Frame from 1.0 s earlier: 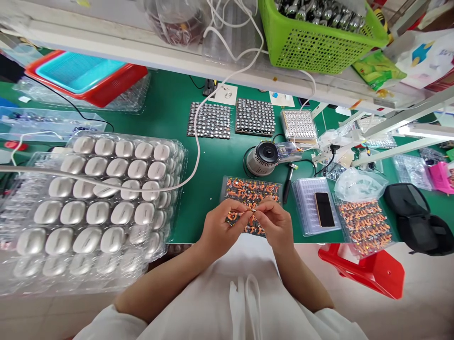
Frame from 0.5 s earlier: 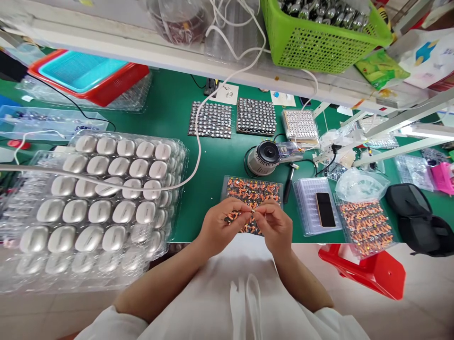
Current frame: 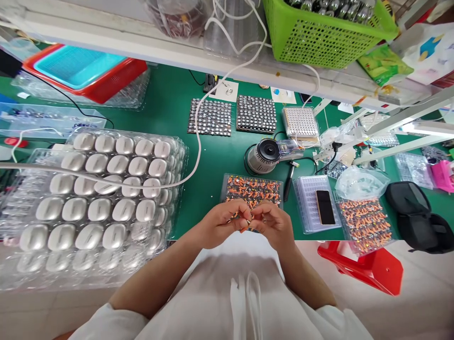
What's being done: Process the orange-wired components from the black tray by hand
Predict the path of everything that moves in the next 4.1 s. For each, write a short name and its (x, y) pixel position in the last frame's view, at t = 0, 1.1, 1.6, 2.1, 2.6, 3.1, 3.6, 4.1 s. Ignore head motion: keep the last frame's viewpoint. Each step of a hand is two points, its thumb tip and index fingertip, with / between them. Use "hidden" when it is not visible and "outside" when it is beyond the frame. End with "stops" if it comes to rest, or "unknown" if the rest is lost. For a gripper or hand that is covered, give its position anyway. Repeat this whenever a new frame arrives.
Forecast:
small orange-wired component: (249, 222) (245, 188) hidden hidden hidden hidden hidden hidden
small orange-wired component: hidden hidden hidden hidden (240, 186) (242, 187) (233, 193) (221, 200)
small orange-wired component: hidden hidden hidden hidden (251, 187) (249, 185) (249, 181) (246, 180)
left hand: (248, 220)/(247, 223) (235, 187)/(236, 189) (229, 188)/(230, 188) (234, 189)/(233, 191) (240, 190)/(239, 186) (246, 190)/(243, 189) (236, 194)/(237, 195) (227, 199)/(229, 200)
right hand: (249, 224)/(252, 215) (247, 190)/(246, 188) (244, 188)/(241, 188) (248, 187)/(247, 188) (251, 187)/(250, 187) (249, 185)/(249, 184) (252, 181)/(252, 181) (251, 178)/(249, 180)

